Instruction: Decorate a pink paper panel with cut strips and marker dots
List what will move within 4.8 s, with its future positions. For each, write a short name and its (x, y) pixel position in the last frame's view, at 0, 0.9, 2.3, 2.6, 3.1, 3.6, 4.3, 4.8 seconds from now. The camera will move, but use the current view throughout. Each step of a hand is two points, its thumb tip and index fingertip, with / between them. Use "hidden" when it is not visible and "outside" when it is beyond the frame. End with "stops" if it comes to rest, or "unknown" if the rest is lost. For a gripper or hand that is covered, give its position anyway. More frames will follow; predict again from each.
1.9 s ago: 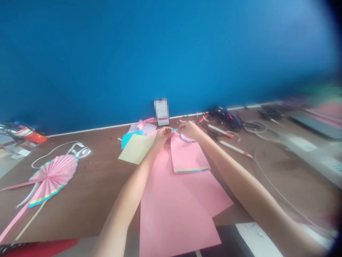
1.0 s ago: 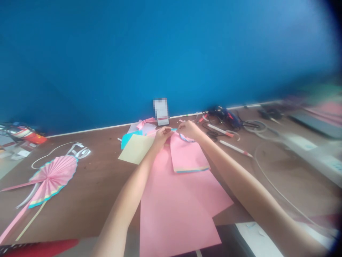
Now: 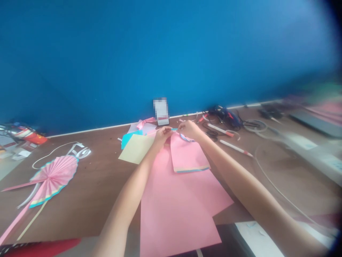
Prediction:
thin white tape roll: (188, 136) (194, 132) (202, 133) stops
left hand: (173, 132)/(171, 129) (173, 133)/(171, 130) (169, 135)/(171, 131) (176, 136)/(177, 134) (177, 137)/(177, 137) stops
right hand: (178, 131)/(179, 133) (186, 129)/(186, 132) (194, 130)/(193, 130) (192, 130)/(193, 127) (193, 129)/(193, 127) (193, 130)/(193, 127) (195, 131)/(196, 128) (195, 128)/(194, 127)

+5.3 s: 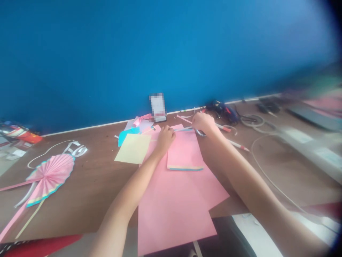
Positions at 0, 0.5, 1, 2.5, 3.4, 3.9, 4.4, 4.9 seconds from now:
pink paper panel with blue and yellow trim: (184, 149) (184, 149) (184, 148) (176, 154) stops
thin white tape roll: (201, 131) (199, 130) (197, 128) (196, 131) (176, 127) (172, 129) stops
left hand: (173, 133)/(174, 133) (173, 133)/(173, 133) (175, 134)/(169, 133) (167, 139)/(168, 137) stops
right hand: (194, 126)/(194, 123) (192, 122)/(190, 121) (189, 125)/(188, 125) (187, 127)/(183, 127) (167, 123)/(166, 124) (165, 124)/(163, 125) (166, 123)/(164, 124) (166, 120)/(164, 121)

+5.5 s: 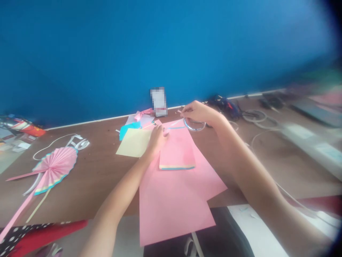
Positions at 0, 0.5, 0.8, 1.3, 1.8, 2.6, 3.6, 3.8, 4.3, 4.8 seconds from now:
thin white tape roll: (194, 123) (194, 121) (194, 120) (191, 121) (184, 118) (198, 124) (209, 127) (208, 126) (210, 126) (211, 127)
left hand: (167, 133)/(166, 131) (167, 133)/(165, 133) (164, 132)/(165, 132) (166, 133)/(170, 131) (169, 135)/(170, 135) (168, 134)/(172, 129) (168, 135)/(172, 131) stops
right hand: (182, 117)/(184, 120) (180, 114)/(183, 116) (180, 112)/(183, 115) (180, 113)/(180, 115) (176, 109)/(177, 111) (187, 117)/(186, 121) (197, 125)/(194, 126) (197, 125)/(193, 126) (199, 125)/(193, 124) (201, 126)/(194, 126)

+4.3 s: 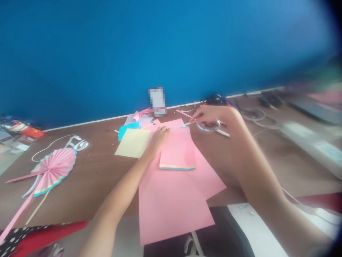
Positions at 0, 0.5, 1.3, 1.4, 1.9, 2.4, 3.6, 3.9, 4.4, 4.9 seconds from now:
pink paper panel with blue and yellow trim: (177, 148) (177, 148) (177, 148) (177, 148) (177, 149) (177, 149) (177, 149) (179, 150) (172, 153) (174, 157)
thin white tape roll: (208, 125) (210, 126) (209, 128) (209, 128) (208, 130) (208, 129) (207, 129) (209, 128) (203, 130) (202, 131)
left hand: (167, 134)/(171, 132) (167, 135)/(171, 132) (167, 135)/(173, 129) (167, 135)/(173, 129) (168, 135)/(174, 130) (168, 135)/(174, 130) (176, 138)/(180, 131) (179, 140)/(182, 130) (177, 137)/(178, 135) (175, 136)/(175, 135)
right hand: (198, 125)/(191, 124) (200, 126)/(193, 126) (194, 130)/(193, 128) (195, 130)/(194, 128) (197, 131)/(193, 129) (197, 128)/(195, 127) (198, 131)/(196, 127) (199, 129)/(194, 125) (197, 130)/(189, 128) (195, 131)/(190, 132)

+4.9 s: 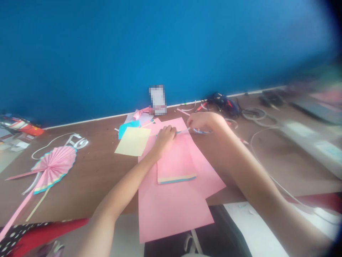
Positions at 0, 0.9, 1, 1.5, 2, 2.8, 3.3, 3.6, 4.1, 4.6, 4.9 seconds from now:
thin white tape roll: (203, 130) (200, 131) (200, 131) (202, 129) (201, 129) (201, 129) (201, 129) (201, 129) (197, 129) (194, 132) (194, 131)
left hand: (175, 135)/(175, 134) (173, 136)/(178, 134) (174, 136)/(178, 134) (172, 137)/(179, 133) (176, 136)/(180, 133) (176, 136)/(180, 136) (175, 133)/(174, 131) (179, 134)/(179, 127) (176, 133)/(177, 133) stops
right hand: (196, 130)/(190, 131) (195, 131)/(192, 133) (195, 130)/(192, 133) (196, 130)/(192, 131) (196, 130)/(192, 132) (195, 131)/(193, 132) (196, 131)/(192, 131) (197, 131)/(189, 129) (189, 129)/(185, 129) (179, 132)/(181, 133) (181, 132)/(181, 134)

